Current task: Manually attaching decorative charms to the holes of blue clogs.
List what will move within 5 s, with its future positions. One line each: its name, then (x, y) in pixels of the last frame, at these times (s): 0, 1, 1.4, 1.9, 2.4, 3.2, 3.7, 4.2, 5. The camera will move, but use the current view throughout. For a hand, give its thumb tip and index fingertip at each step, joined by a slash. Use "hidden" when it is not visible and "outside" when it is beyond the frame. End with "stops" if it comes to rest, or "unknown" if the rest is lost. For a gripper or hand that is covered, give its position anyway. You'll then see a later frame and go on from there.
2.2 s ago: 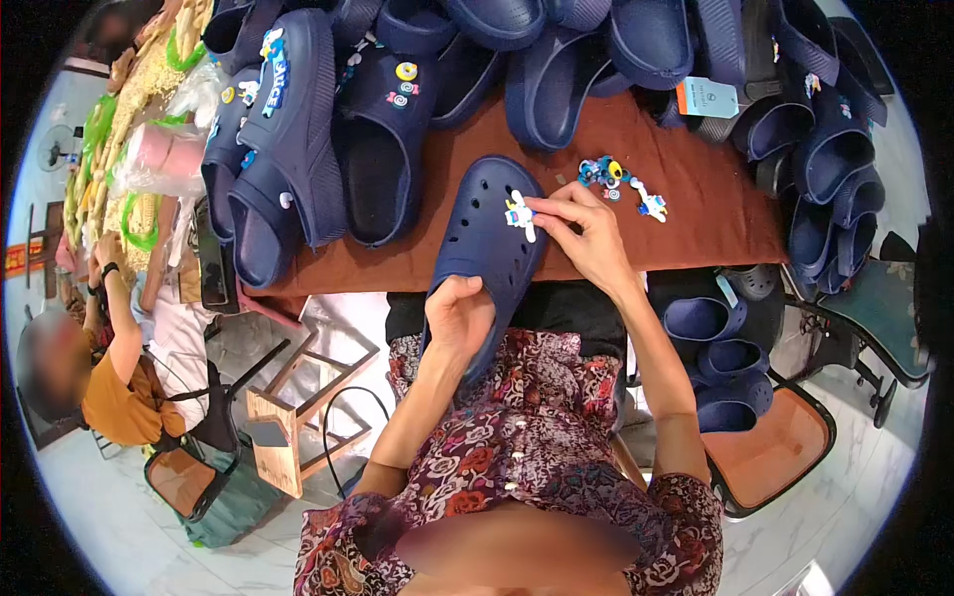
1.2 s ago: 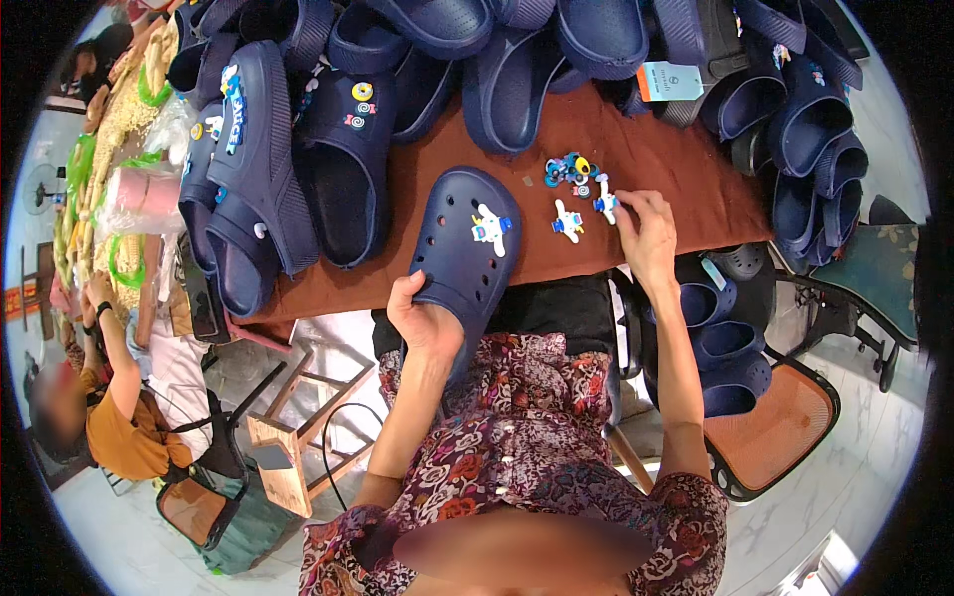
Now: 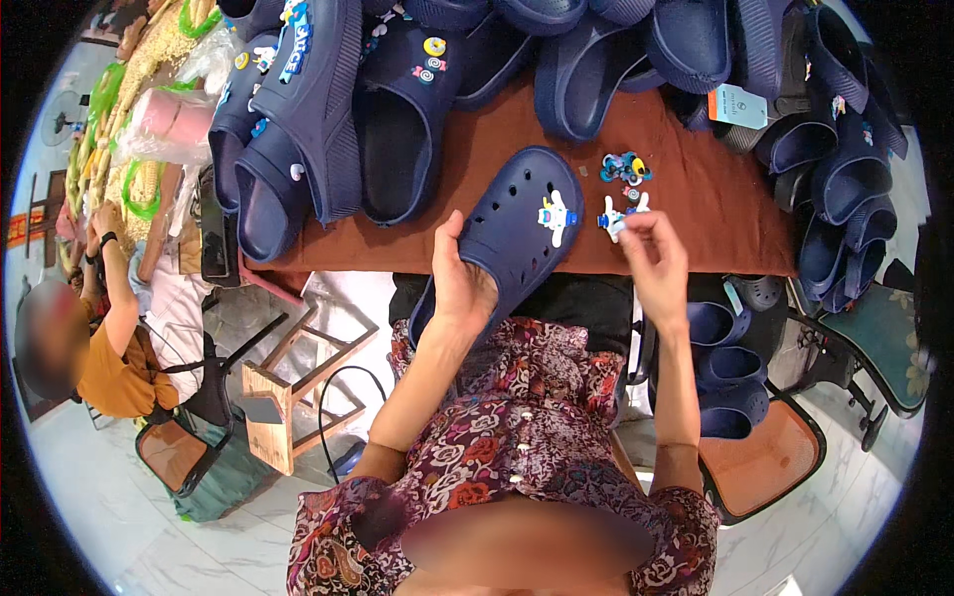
white and blue cartoon character charm: (558, 218) (558, 215) (559, 218) (548, 208) (539, 200) stops
pale blue heart charm: (626, 219) (549, 253) (549, 255) (548, 247) (548, 236) stops
yellow donut charm: (638, 165) (638, 165) (638, 165) (638, 165) (638, 165) (638, 165) (638, 167) (658, 173) hidden
left hand: (455, 210)/(510, 204) (457, 217)/(513, 213) (461, 223)/(513, 215) (447, 219)/(503, 206) (503, 255)/(517, 226) (495, 259)/(511, 234) (495, 256)/(512, 233) (493, 260)/(505, 242) (490, 262)/(498, 240)
right hand: (624, 231)/(623, 226) (557, 254)/(559, 249) (554, 257)/(557, 255) (562, 243)/(564, 239) (555, 220)/(565, 211) (591, 221)/(593, 212) (636, 177)/(645, 160) (656, 179)/(658, 170) (626, 177)/(622, 160)

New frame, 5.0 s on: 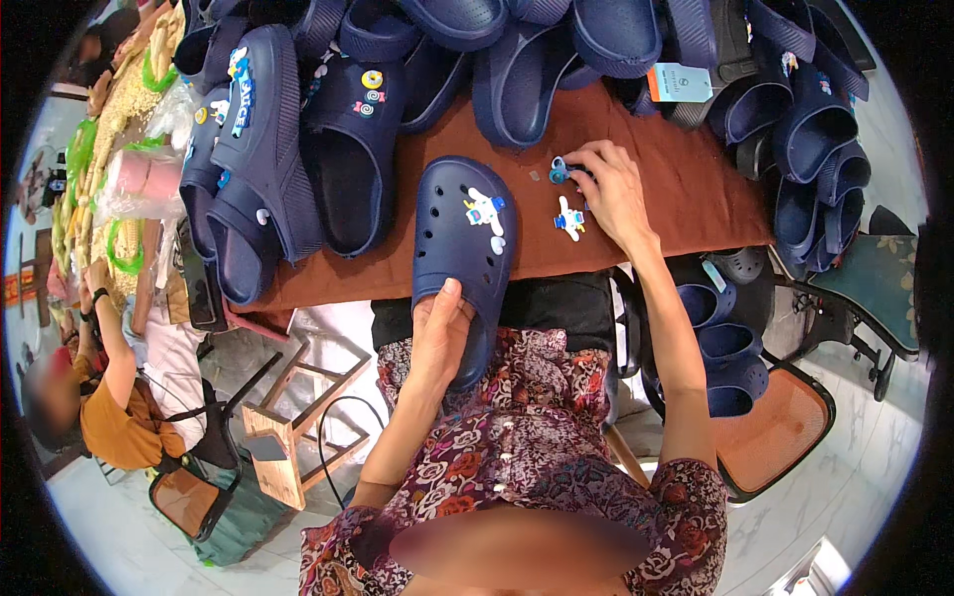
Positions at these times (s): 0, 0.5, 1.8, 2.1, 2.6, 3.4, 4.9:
small round teal and pink charm: hidden hidden (597, 166) (615, 177) (493, 265) stops
left hand: (449, 279)/(459, 257) (448, 279)/(461, 258) (452, 280)/(463, 258) (451, 280)/(464, 257) (450, 278)/(465, 259) (458, 282)/(472, 263) (460, 291)/(477, 273)
right hand: (579, 174)/(572, 159) (611, 179)/(601, 168) (609, 168)/(609, 157) (615, 183)/(617, 177) (503, 265)/(496, 256) (494, 263)/(502, 262) (493, 262)/(509, 246)

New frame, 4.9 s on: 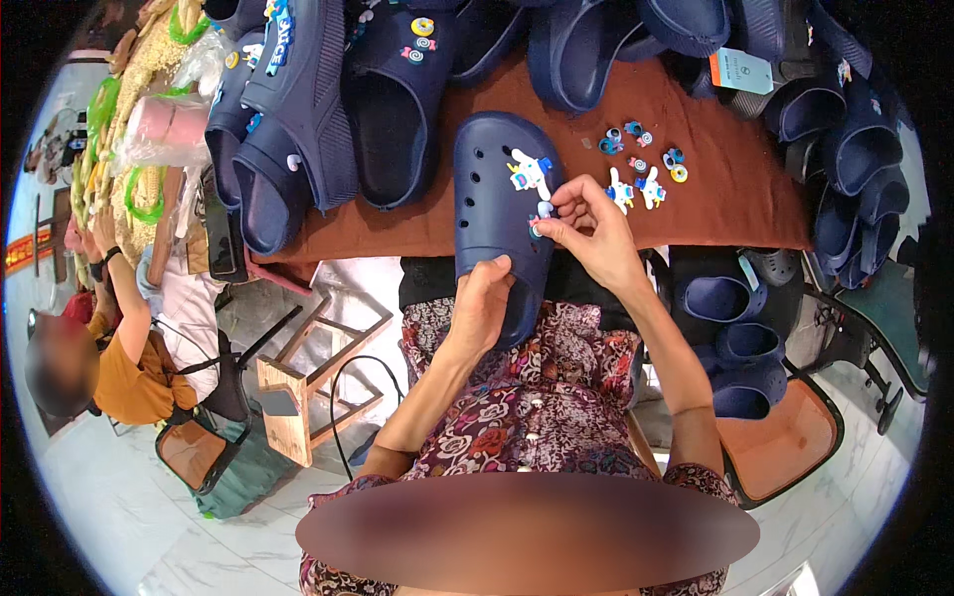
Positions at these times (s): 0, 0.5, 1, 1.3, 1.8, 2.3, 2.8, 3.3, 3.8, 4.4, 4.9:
small round teal and pink charm: (675, 155) (675, 155) (675, 155) (675, 155) (676, 154) (582, 230) (537, 238) stops
left hand: (502, 254)/(520, 238) (497, 250)/(513, 224) (484, 242)/(504, 225) (483, 240)/(507, 232) (485, 237)/(510, 240) (488, 236)/(518, 234) (487, 241)/(518, 240) (490, 242)/(520, 245) (495, 247)/(522, 254) (484, 237)/(514, 236) (462, 238)/(500, 223)
right hand: (538, 228)/(555, 213) (543, 234)/(541, 209) (637, 189)/(632, 176) (688, 159)/(688, 154) (676, 154)/(681, 149) (590, 234)/(590, 223) (543, 251)/(547, 236) (548, 247)/(550, 233) (544, 252)/(546, 238) (554, 263)/(550, 231) (541, 266)/(539, 235)

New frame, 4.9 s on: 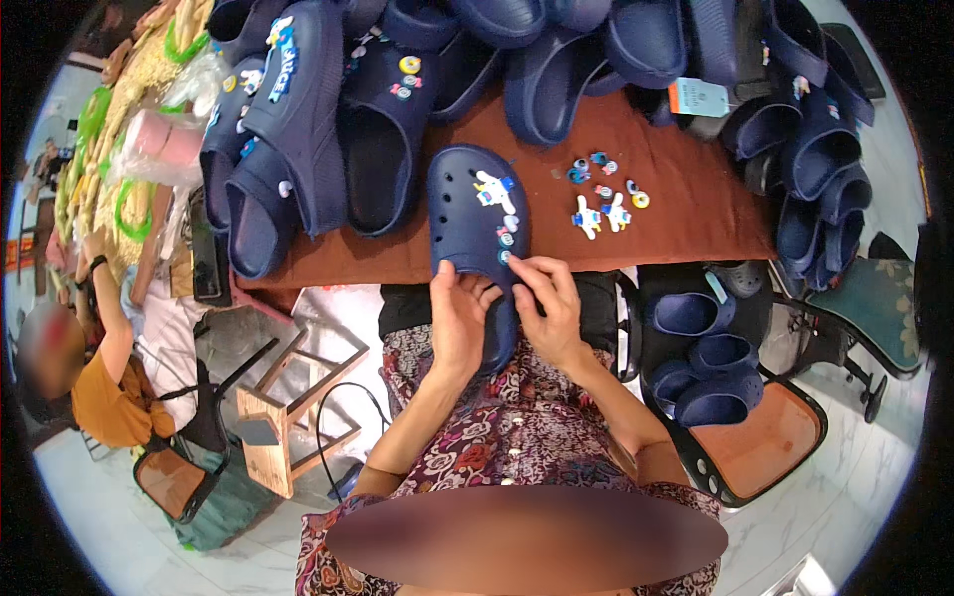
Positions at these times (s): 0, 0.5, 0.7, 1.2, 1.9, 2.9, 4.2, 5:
white and blue cartoon character charm: (495, 191) (504, 196) (505, 194) (510, 197) (533, 222) hidden (557, 233) (553, 238)
pale blue heart charm: (511, 222) (514, 230) (514, 230) (517, 231) (530, 256) (541, 259) (546, 269) (543, 272)
small round teal and pink charm: (505, 238) (504, 244) (505, 243) (505, 245) (519, 269) hidden hidden (535, 280)
small round teal and pink charm: (505, 258) (501, 264) (502, 264) (500, 264) (508, 287) hidden hidden (524, 298)
yellow donut charm: (639, 200) (639, 200) (640, 199) (637, 192) (531, 181) (524, 199) (540, 192) (539, 190)
left hand: (441, 262)/(477, 248) (437, 253)/(459, 239) (425, 247)/(459, 225) (443, 236)/(461, 206) (461, 265)/(491, 215) (496, 276)/(513, 225) (511, 281)/(529, 253) (500, 264)/(524, 235)
right hand: (516, 288)/(513, 259) (640, 206)/(645, 188) (646, 206)/(651, 190) (640, 201)/(642, 183) (542, 194)/(535, 167) (533, 214)/(531, 183) (544, 196)/(542, 183) (537, 191)/(535, 181)

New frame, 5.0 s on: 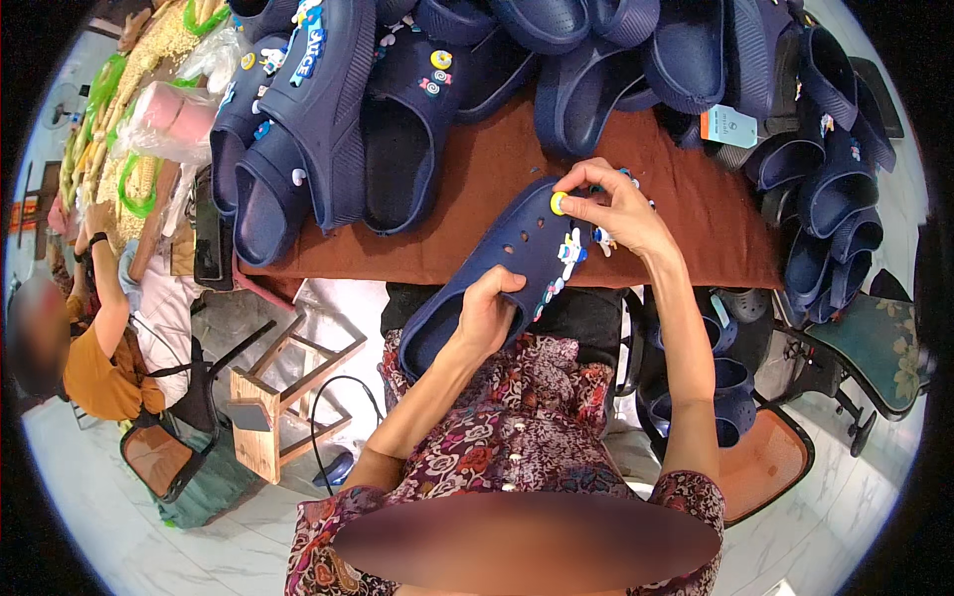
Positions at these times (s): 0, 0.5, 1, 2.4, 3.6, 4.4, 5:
navy blue clog: (495, 273) (498, 273) (510, 265) stops
yellow donut charm: (560, 203) (550, 203) (535, 196) (537, 194) (534, 195) (540, 196) (542, 200)
pale blue heart charm: (651, 207) (651, 207) (651, 207) (651, 207) (655, 205) (563, 217) (563, 219)
left hand: (516, 275)/(541, 247) (507, 270)/(534, 238) (495, 264)/(520, 236) (491, 257)/(517, 229) (482, 267)/(510, 232) (498, 278)/(525, 230) (510, 296)/(530, 240)
right hand: (559, 204)/(557, 193) (551, 205)/(546, 192) (596, 207)/(592, 192) (589, 241)/(586, 216) (649, 211)/(653, 199) (567, 221)/(565, 208) (564, 221)/(573, 185)

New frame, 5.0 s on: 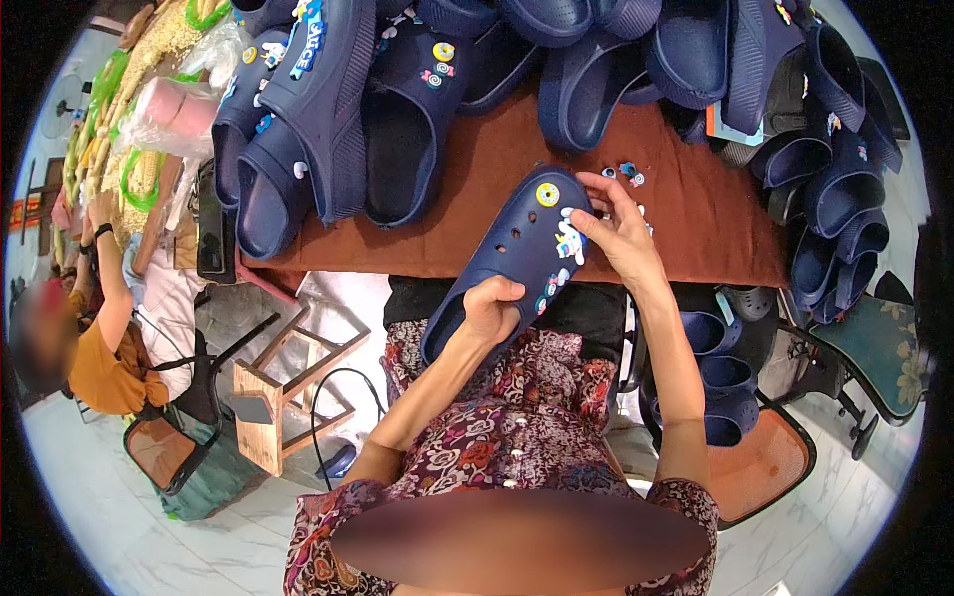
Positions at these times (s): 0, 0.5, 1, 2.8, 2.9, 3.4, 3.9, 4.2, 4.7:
white and blue cartoon character charm: (571, 241) (572, 243) (568, 238) (566, 235) (563, 235) (568, 238) (576, 243) (582, 252) (589, 253)
yellow donut charm: (547, 194) (551, 196) (543, 189) (543, 187) (540, 188) (543, 188) (555, 193) (566, 194) (581, 204)
small round teal and pink charm: (637, 179) (637, 179) (637, 179) (637, 179) (637, 179) (639, 176) (587, 214) (556, 226) (568, 233)
left hand: (514, 290)/(534, 233) (516, 302)/(541, 243) (499, 247)/(526, 228) (500, 247)/(522, 230) (498, 248)/(519, 231) (495, 245)/(516, 232) (513, 254)/(527, 235) (530, 260)/(543, 239) (542, 274)/(548, 246)
right hand: (569, 215)/(578, 178) (565, 218)/(574, 178) (566, 212)/(574, 180) (574, 245)/(577, 225) (571, 244)/(574, 224) (644, 177)/(649, 168) (600, 214)/(598, 199) (566, 225)/(564, 211) (572, 226)/(569, 192)

